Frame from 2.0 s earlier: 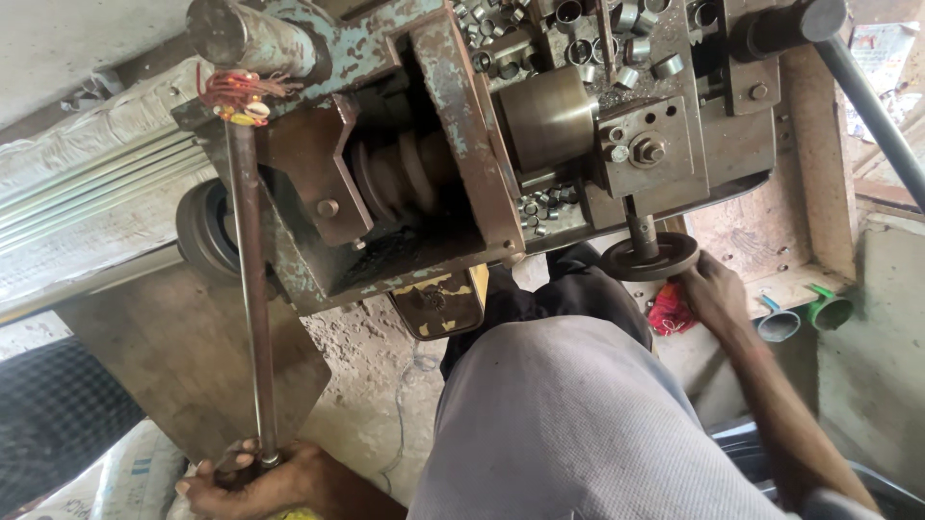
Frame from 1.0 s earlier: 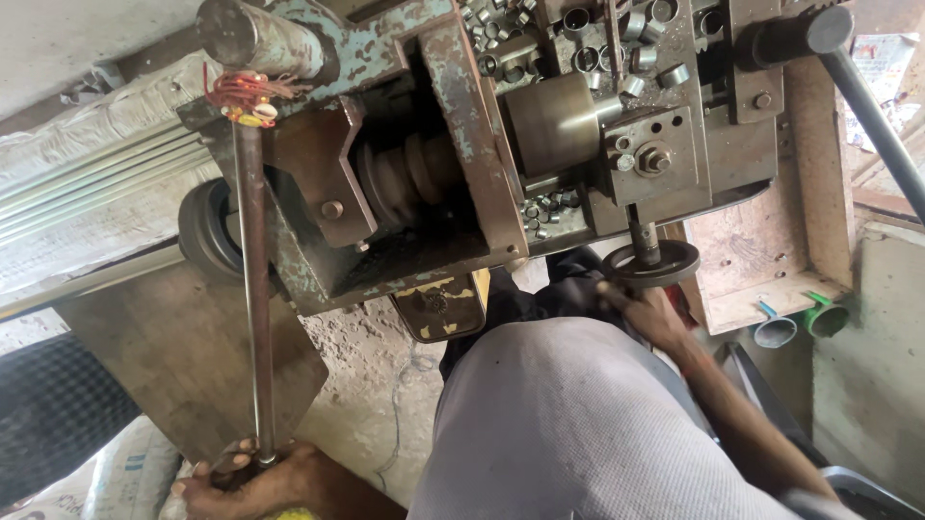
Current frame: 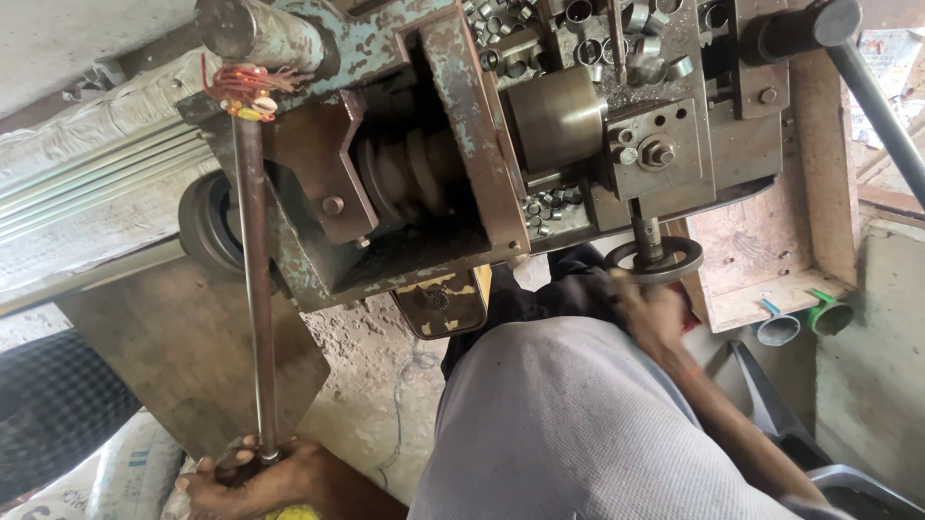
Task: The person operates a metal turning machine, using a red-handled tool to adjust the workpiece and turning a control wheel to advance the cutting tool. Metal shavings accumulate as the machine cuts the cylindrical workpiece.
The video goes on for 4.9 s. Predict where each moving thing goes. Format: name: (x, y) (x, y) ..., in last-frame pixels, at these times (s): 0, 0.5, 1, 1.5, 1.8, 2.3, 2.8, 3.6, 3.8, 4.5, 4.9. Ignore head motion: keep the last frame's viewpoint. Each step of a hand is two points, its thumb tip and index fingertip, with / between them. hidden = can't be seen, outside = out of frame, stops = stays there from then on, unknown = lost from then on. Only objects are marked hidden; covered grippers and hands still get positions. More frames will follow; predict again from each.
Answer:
right hand: (621, 272)/(625, 281) (639, 286)/(628, 277) (658, 276)/(649, 272) (711, 255)/(670, 272) (723, 247)/(683, 289) (612, 275)/(622, 270) (629, 274)/(631, 265) (650, 267)/(635, 293) (706, 255)/(666, 275) (614, 272)/(613, 274) (634, 290)/(630, 288)

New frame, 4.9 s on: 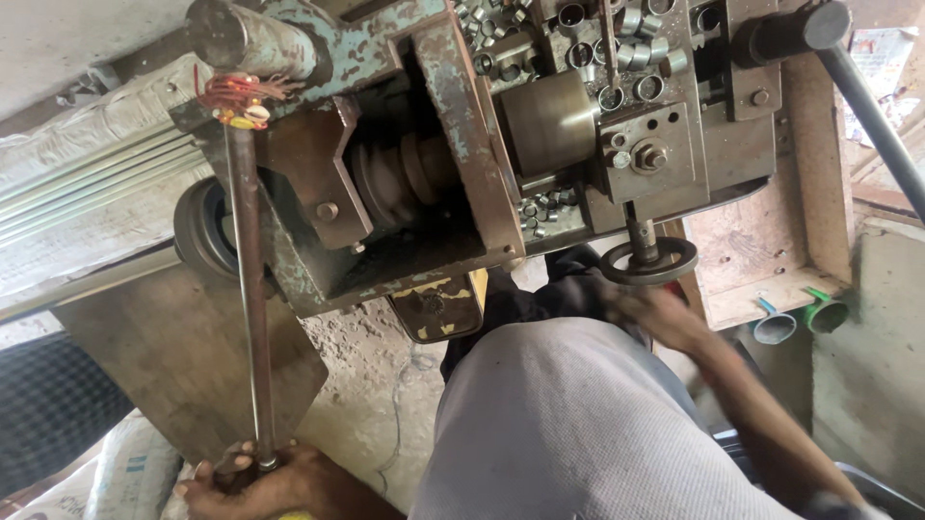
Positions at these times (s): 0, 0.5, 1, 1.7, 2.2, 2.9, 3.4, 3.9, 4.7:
left hand: (181, 490)/(208, 467) (174, 488)/(207, 466) (173, 489)/(203, 466) (175, 487)/(203, 467) (181, 486)/(209, 464) (170, 489)/(202, 468) (171, 489)/(201, 467) (195, 487)/(191, 472) (222, 469)/(201, 480)
right hand: (632, 289)/(628, 287) (640, 287)/(628, 294) (676, 259)/(649, 282) (694, 257)/(667, 293) (655, 287)/(651, 287) (653, 267)/(647, 261) (712, 251)/(671, 267) (701, 255)/(669, 291) (639, 268)/(622, 258)

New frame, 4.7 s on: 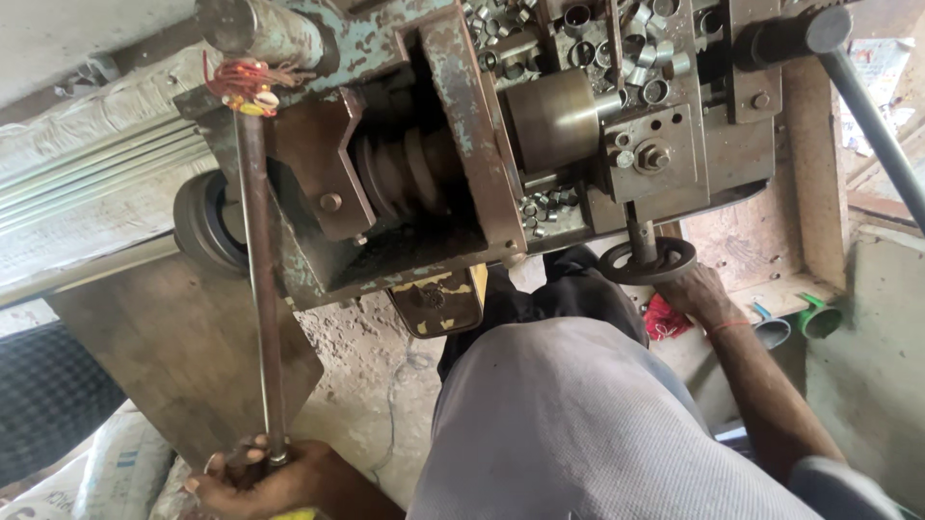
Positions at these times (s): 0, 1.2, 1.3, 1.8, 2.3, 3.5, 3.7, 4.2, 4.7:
left hand: (222, 465)/(200, 476) (168, 482)/(199, 464) (170, 481)/(200, 463) (166, 478)/(196, 457) (189, 482)/(188, 467) (175, 487)/(200, 462) (190, 481)/(191, 465) (201, 476)/(178, 474) (164, 483)/(197, 457)
right hand: (637, 274)/(621, 264) (722, 245)/(686, 292) (717, 252)/(682, 292) (667, 282)/(662, 273) (624, 276)/(620, 267) (722, 251)/(688, 297) (649, 272)/(635, 295) (638, 303)/(638, 296) (624, 284)/(629, 289)

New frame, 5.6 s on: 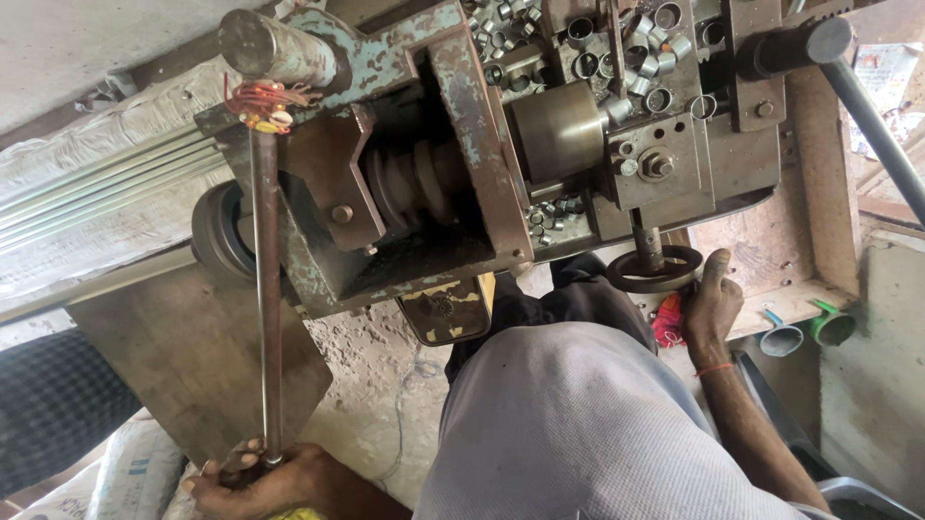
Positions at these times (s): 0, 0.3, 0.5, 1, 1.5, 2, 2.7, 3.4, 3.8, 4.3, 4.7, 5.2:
left hand: (183, 487)/(213, 464) (191, 484)/(215, 461) (181, 487)/(214, 462) (203, 486)/(230, 464) (182, 488)/(216, 466) (182, 488)/(214, 465) (183, 483)/(214, 464) (188, 488)/(218, 462) (182, 489)/(212, 468) (185, 485)/(218, 463) (188, 486)/(217, 464) (201, 483)/(216, 472)
right hand: (723, 250)/(688, 295) (637, 280)/(636, 297) (644, 273)/(641, 272) (646, 274)/(636, 259) (645, 278)/(646, 271) (720, 256)/(679, 288) (642, 271)/(645, 268) (638, 293)/(629, 285) (624, 293)/(622, 289) (723, 255)/(682, 297) (663, 272)/(649, 292) (648, 301)/(645, 304)

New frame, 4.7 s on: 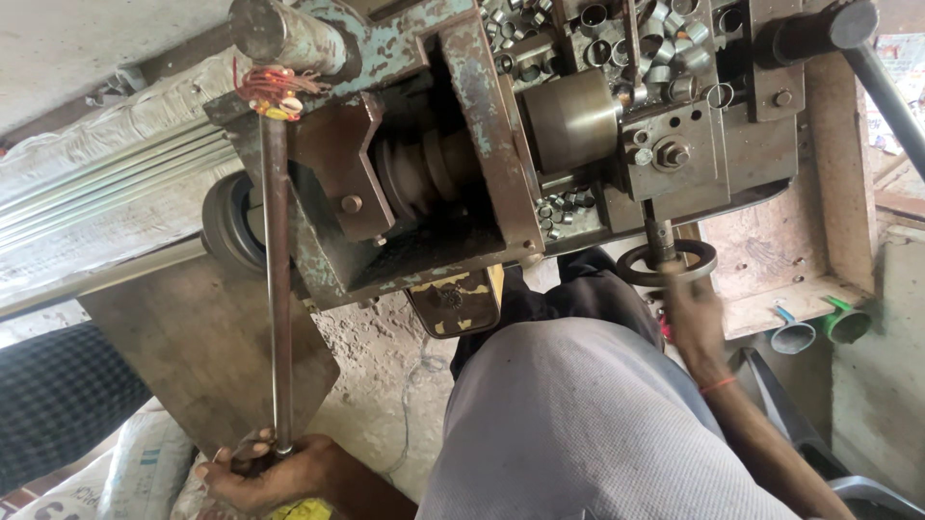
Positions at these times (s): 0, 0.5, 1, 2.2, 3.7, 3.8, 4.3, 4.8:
left hand: (196, 475)/(225, 453) (209, 472)/(224, 461) (195, 479)/(224, 455) (196, 472)/(226, 450) (228, 464)/(198, 467) (228, 464)/(209, 465) (198, 477)/(224, 452) (194, 477)/(221, 454)
right hand: (671, 264)/(656, 285) (655, 294)/(652, 297) (645, 288)/(635, 275) (648, 272)/(642, 283) (697, 260)/(666, 282) (724, 252)/(683, 267) (747, 245)/(712, 294) (682, 267)/(677, 270)

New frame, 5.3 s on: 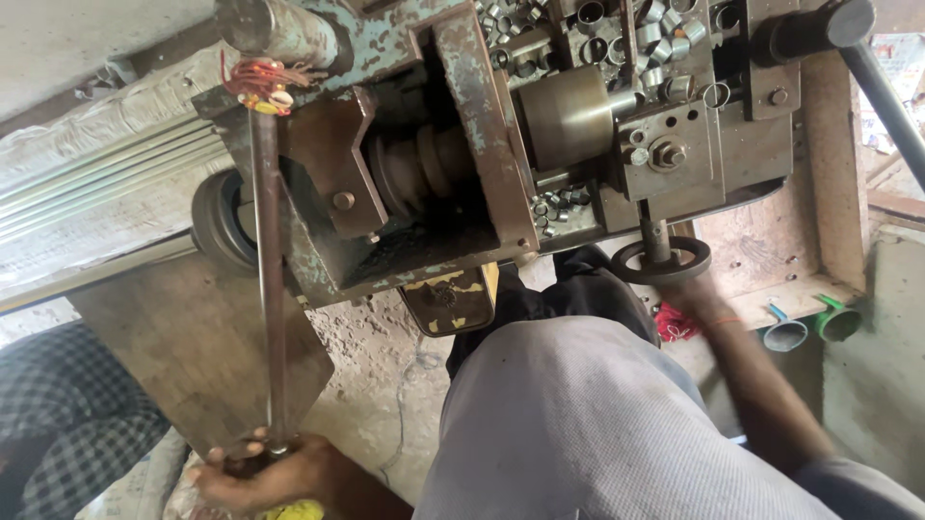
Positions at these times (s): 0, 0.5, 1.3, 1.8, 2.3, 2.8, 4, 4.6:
left hand: (238, 457)/(203, 475) (184, 477)/(218, 454) (202, 483)/(216, 457) (189, 478)/(219, 455) (198, 479)/(219, 457) (188, 482)/(217, 457) (187, 477)/(220, 451) (191, 479)/(214, 457)
right hand: (648, 273)/(640, 266) (635, 278)/(633, 281) (733, 251)/(699, 295) (674, 279)/(669, 279) (651, 278)/(643, 270) (631, 279)/(630, 293) (675, 272)/(672, 271) (638, 286)/(634, 275)

